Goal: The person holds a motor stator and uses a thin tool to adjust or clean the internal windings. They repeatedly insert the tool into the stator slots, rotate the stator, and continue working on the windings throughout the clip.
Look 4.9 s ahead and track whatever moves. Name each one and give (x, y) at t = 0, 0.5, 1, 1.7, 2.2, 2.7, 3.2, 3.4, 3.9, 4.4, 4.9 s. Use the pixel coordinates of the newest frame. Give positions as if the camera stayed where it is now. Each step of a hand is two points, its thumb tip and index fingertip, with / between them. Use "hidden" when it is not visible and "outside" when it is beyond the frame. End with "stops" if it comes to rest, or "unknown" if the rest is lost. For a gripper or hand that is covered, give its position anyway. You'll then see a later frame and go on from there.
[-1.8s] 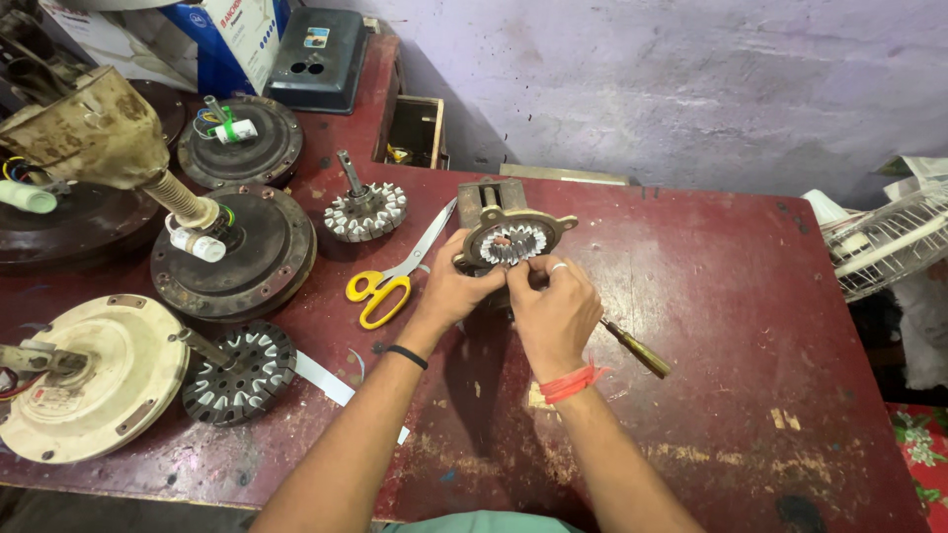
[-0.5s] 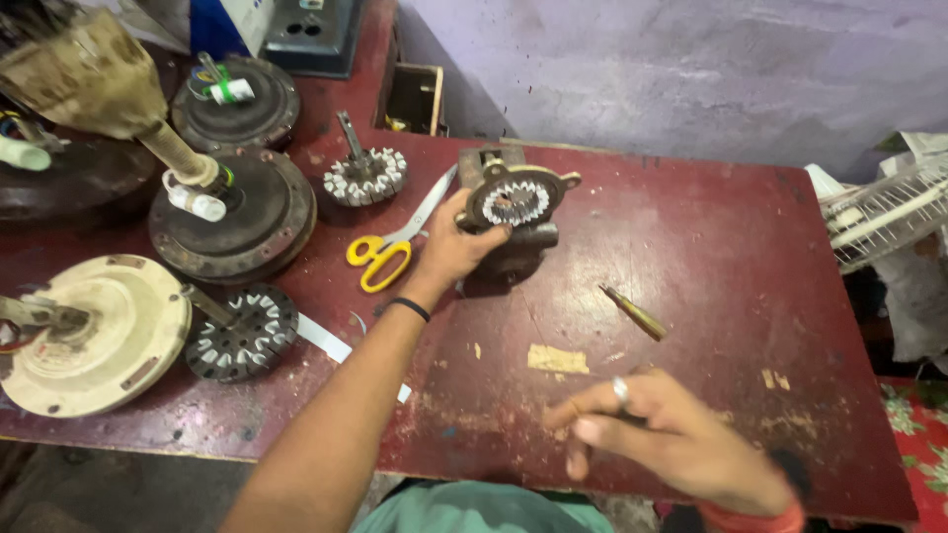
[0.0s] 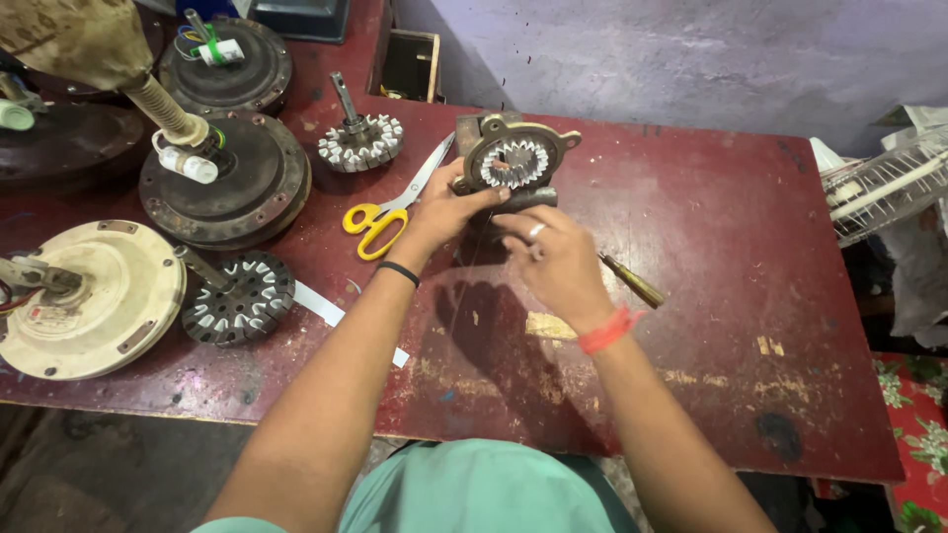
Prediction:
thin copper winding wire: hidden hidden hidden (523, 224) (533, 194) (497, 213) (499, 212) (492, 217) (506, 203) (505, 189) (499, 198)
left hand: (506, 195)/(504, 168) (505, 197)/(504, 168) (507, 190)/(502, 167) (507, 191)/(502, 172) (509, 191)/(501, 167) (507, 187)/(501, 163) (506, 187)/(499, 165) (505, 188)/(498, 165) (507, 188)/(499, 162) (508, 189)/(503, 161) (483, 198)/(486, 140)
right hand: (505, 243)/(498, 218) (508, 222)/(507, 209) (538, 200)/(542, 182) (513, 210)/(519, 200) (541, 179)/(545, 180) (514, 183)/(520, 164) (514, 190)/(516, 161) (518, 184)/(518, 158) (533, 178)/(528, 165) (507, 179)/(509, 175) (503, 177)/(507, 170)

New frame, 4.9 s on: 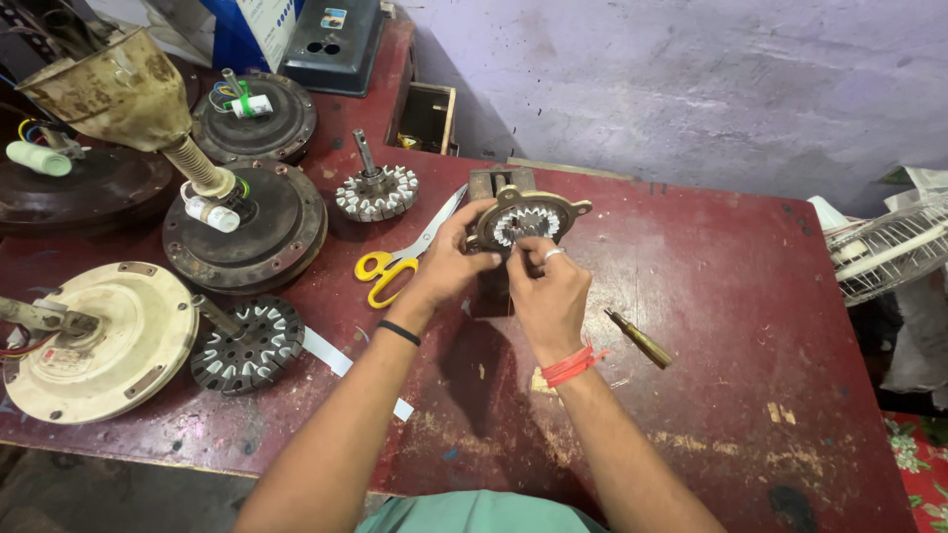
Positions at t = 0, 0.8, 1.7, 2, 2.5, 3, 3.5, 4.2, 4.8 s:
left hand: (494, 261)/(500, 206) (477, 250)/(506, 227) (473, 207)/(494, 212) (493, 216)/(508, 218) (500, 217)/(506, 219) (512, 214)/(514, 219) (517, 208)/(528, 212) (512, 216)/(517, 218) (516, 223)/(510, 227)
right hand: (515, 247)/(520, 240) (520, 251)/(533, 245) (523, 248)/(526, 253) (527, 247)/(529, 252) (528, 248)/(532, 255) (524, 254)/(537, 257) (506, 260)/(511, 263) (513, 261)/(530, 255) (515, 260)/(528, 243)

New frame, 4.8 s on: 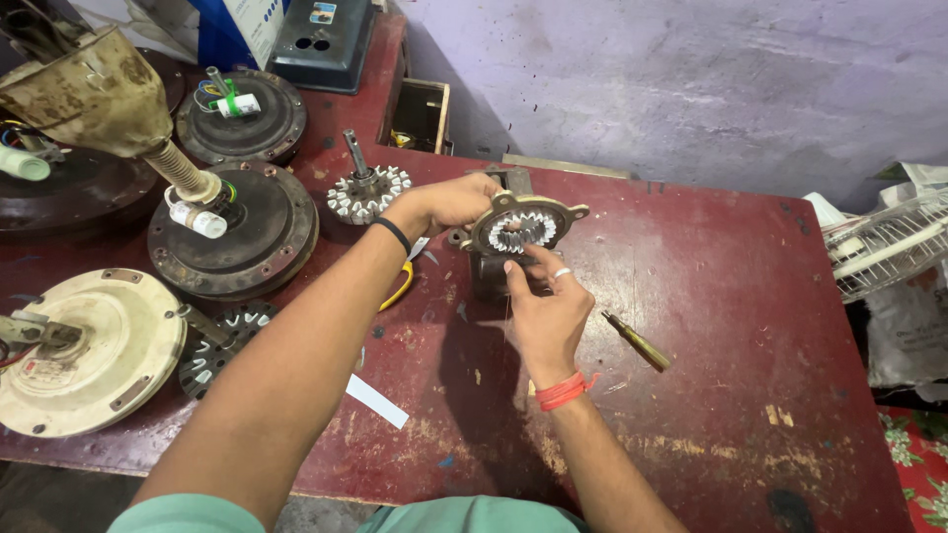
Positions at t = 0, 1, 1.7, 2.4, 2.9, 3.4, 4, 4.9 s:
thin copper winding wire: (508, 287) (522, 259) (501, 292) (502, 309) (501, 308) (507, 288) (512, 267) (522, 274)
left hand: (512, 225)/(506, 229) (499, 211)/(506, 210) (518, 262)/(512, 223) (517, 256)/(509, 226) (524, 265)/(492, 206) (508, 285)/(516, 291) (505, 257)/(525, 272) (433, 531)/(448, 513)
right hand: (511, 265)/(524, 247) (530, 250)/(534, 253) (519, 278)/(521, 268) (505, 314)/(503, 311) (537, 261)/(570, 203) (520, 265)/(511, 211) (523, 262)/(510, 223) (521, 267)/(511, 230)

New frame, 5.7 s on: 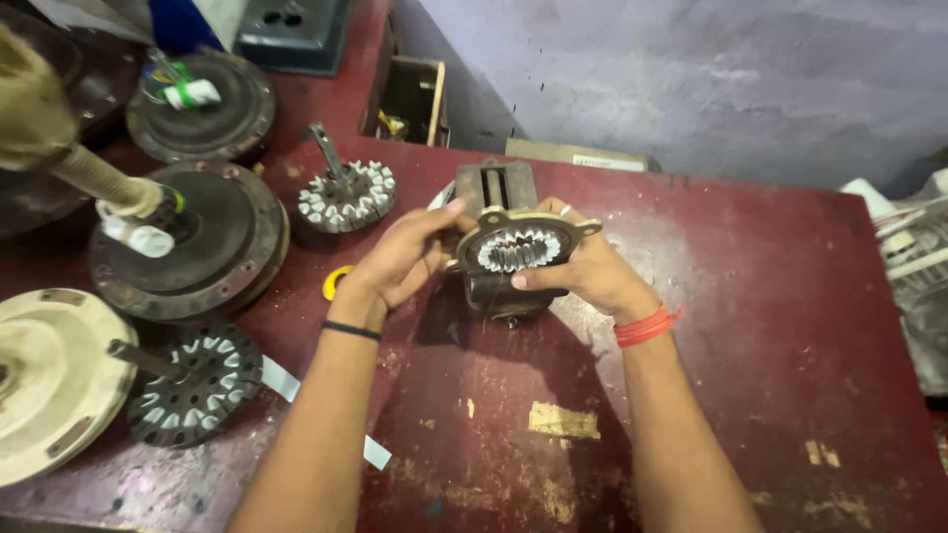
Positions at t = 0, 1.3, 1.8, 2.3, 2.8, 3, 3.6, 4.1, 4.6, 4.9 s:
thin copper winding wire: (511, 272) (490, 293) (490, 298) (494, 295) (489, 289) (489, 293) (491, 304) (490, 314) (489, 323) (481, 356)
left hand: (463, 216)/(483, 228) (478, 227)/(497, 240) (462, 249)/(497, 249) (461, 253)/(490, 258) (461, 252)/(503, 248) (463, 250)/(497, 250) (445, 222)/(470, 185) (502, 274)/(476, 219) (507, 267)/(474, 214) (505, 273)/(495, 241)
right hand: (515, 285)/(516, 230) (560, 287)/(581, 258) (513, 321)/(503, 272) (539, 301)/(534, 277) (517, 267)/(535, 205) (516, 269)/(515, 208) (524, 280)/(525, 215) (522, 278)/(531, 213) (565, 315)/(574, 282) (519, 341)/(486, 305)

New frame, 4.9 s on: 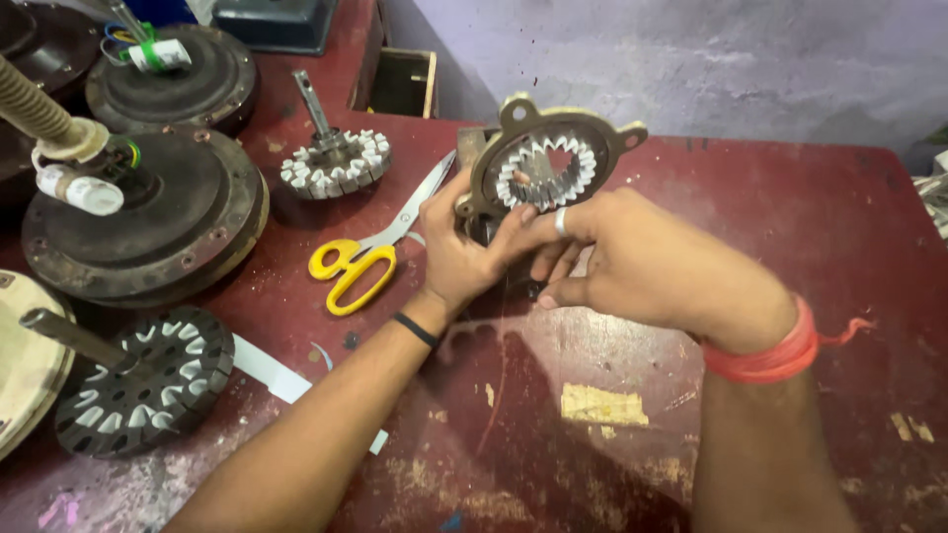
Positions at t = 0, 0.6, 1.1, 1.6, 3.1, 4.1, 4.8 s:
thin copper winding wire: (504, 318) (505, 346) (534, 339) (564, 217) (537, 206) (533, 215) (547, 247)
right hand: (554, 294)/(507, 251) (538, 294)/(509, 266) (548, 322)/(518, 307) (601, 225)/(594, 208) (559, 222)/(546, 188) (623, 383)/(616, 384) (559, 262)/(538, 227)

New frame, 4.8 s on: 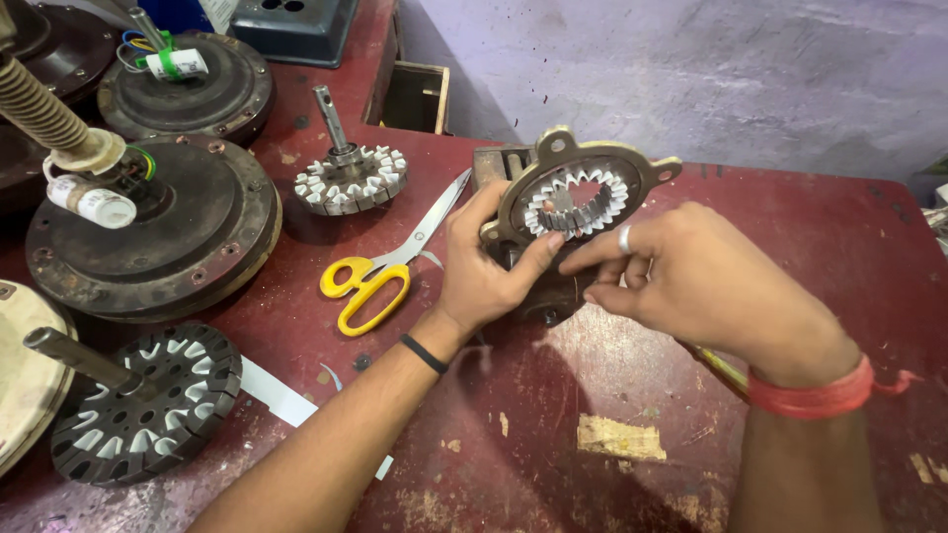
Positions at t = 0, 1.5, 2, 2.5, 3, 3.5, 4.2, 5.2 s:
thin copper winding wire: (572, 281) (555, 241) (569, 294) (568, 248) (567, 204) (568, 255) (570, 328) (593, 298)
left hand: (555, 237)/(541, 202) (548, 248)/(551, 197) (470, 143)/(543, 180) (481, 139)/(563, 188) (490, 148)/(557, 199) (489, 151)/(559, 178) (491, 158)/(552, 190) (489, 156)/(536, 190)
right hand: (584, 297)/(563, 260) (566, 251)/(557, 205) (550, 229)/(548, 202) (550, 230)/(565, 211) (562, 243)/(576, 220) (542, 232)/(553, 221) (537, 228)/(557, 216) (574, 278)/(587, 249)

